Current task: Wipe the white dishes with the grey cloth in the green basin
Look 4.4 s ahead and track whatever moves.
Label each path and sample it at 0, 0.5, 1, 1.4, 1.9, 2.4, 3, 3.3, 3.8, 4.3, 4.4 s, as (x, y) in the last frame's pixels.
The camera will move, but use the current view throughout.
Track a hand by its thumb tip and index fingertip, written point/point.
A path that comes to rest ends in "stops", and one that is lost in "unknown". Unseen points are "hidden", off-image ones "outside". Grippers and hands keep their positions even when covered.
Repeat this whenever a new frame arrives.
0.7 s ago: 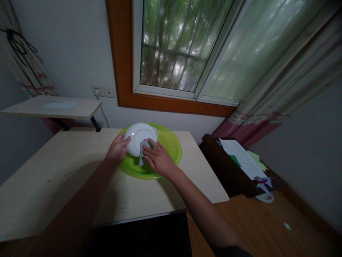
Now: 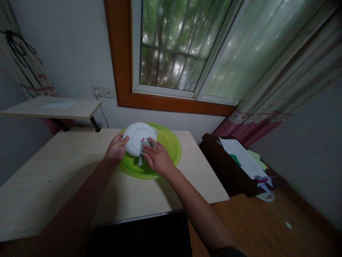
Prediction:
white plate: (139, 138) (140, 140) (143, 142) (144, 143) (144, 144) (143, 143) (140, 140) stops
grey cloth: (143, 150) (149, 141) (156, 147) (157, 145) (156, 146) (157, 146) (153, 136) (144, 139) (145, 143) (155, 137) (161, 142)
left hand: (131, 137)/(130, 132) (131, 137)/(130, 133) (133, 139)/(132, 135) (140, 142)/(134, 135) (140, 143)/(132, 136) (140, 143)/(132, 136) (136, 141)/(129, 136) stops
right hand: (145, 155)/(141, 150) (148, 146)/(150, 136) (154, 139)/(157, 137) (155, 139)/(156, 138) (150, 145)/(156, 133) (153, 141)/(158, 132) (155, 144)/(152, 140) (146, 151)/(140, 144) (147, 154)/(140, 149) (158, 140)/(154, 137) (164, 136)/(160, 137)

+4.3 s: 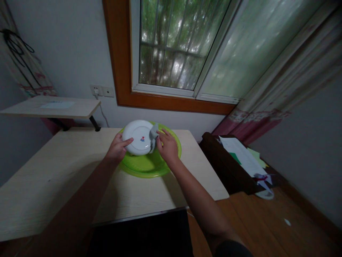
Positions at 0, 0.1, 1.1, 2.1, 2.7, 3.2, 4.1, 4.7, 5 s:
white plate: (139, 137) (140, 137) (145, 145) (145, 151) (145, 145) (147, 140) (145, 142) stops
grey cloth: (154, 135) (160, 140) (161, 141) (139, 144) (159, 146) (162, 145) (154, 149) (153, 147) (149, 150)
left hand: (134, 138)/(127, 134) (134, 139)/(127, 134) (141, 145)/(135, 134) (143, 150)/(140, 144) (140, 144)/(136, 140) (138, 141)/(135, 135) (134, 135)/(137, 136) (133, 135)/(136, 135) (133, 135)/(135, 133)
right hand: (157, 138)/(153, 135) (164, 134)/(160, 136) (156, 136)/(156, 137) (141, 148)/(139, 140) (157, 141)/(157, 139) (158, 144)/(161, 140) (157, 152)/(150, 151) (153, 144)/(154, 141) (149, 151)/(151, 152)

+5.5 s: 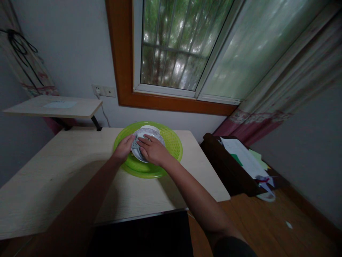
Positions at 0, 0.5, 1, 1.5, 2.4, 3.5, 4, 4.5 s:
white plate: (146, 146) (146, 146) (147, 145) (146, 147) (143, 140) (136, 132) (135, 132) (133, 131)
grey cloth: (137, 145) (151, 138) (142, 153) (147, 136) (163, 156) (160, 163) stops
stack of white bowls: (150, 129) (150, 129) (150, 129) (150, 129) (150, 129) (150, 129) (149, 135) (148, 140)
left hand: (136, 135)/(139, 135) (135, 135)/(138, 135) (134, 135)/(137, 135) (136, 136)/(139, 135) (129, 133)/(132, 132) (123, 133)/(121, 129) (122, 134)/(119, 130) (121, 134)/(117, 130)
right hand: (141, 149)/(137, 143) (155, 142)/(154, 141) (146, 157)/(140, 154) (149, 140)/(146, 137) (170, 156)/(163, 157) (158, 144)/(160, 144) unknown

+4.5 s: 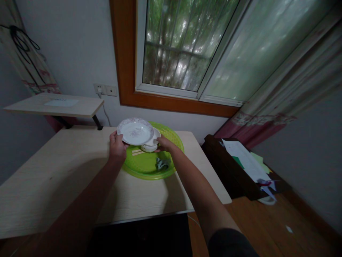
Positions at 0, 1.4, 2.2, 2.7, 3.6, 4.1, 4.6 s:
right hand: (155, 141)/(154, 136) (160, 134)/(160, 136) (161, 139)/(161, 139) (155, 146)/(154, 145) (155, 149)/(154, 144) (154, 148)/(152, 144) (155, 142)/(155, 138)

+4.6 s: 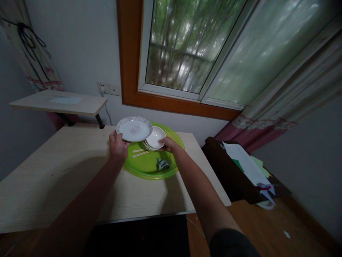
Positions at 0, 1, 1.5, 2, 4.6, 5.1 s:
white plate: (134, 129) (135, 129) (135, 129) (135, 130) (151, 151) (151, 151)
left hand: (123, 134)/(117, 130) (124, 134)/(118, 130) (124, 134)/(118, 129) (124, 133)/(119, 129) (147, 131)/(149, 132) (145, 140)/(148, 135)

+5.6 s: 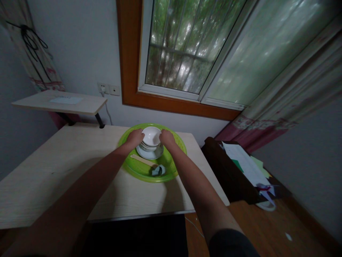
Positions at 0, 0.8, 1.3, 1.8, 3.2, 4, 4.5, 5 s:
grey cloth: (158, 170) (158, 170) (158, 170) (158, 170) (160, 170) (175, 154) (163, 146) (152, 144)
wooden chopstick: (143, 159) (143, 159) (143, 159) (143, 159) (146, 157) (145, 145) (146, 147) (141, 147)
right hand: (162, 135)/(160, 134) (160, 134)/(159, 140) (162, 139)/(161, 135) (164, 136)/(163, 134) (162, 168)/(160, 168) (177, 136)/(173, 136) (171, 132)/(170, 131) (159, 133)/(160, 131)

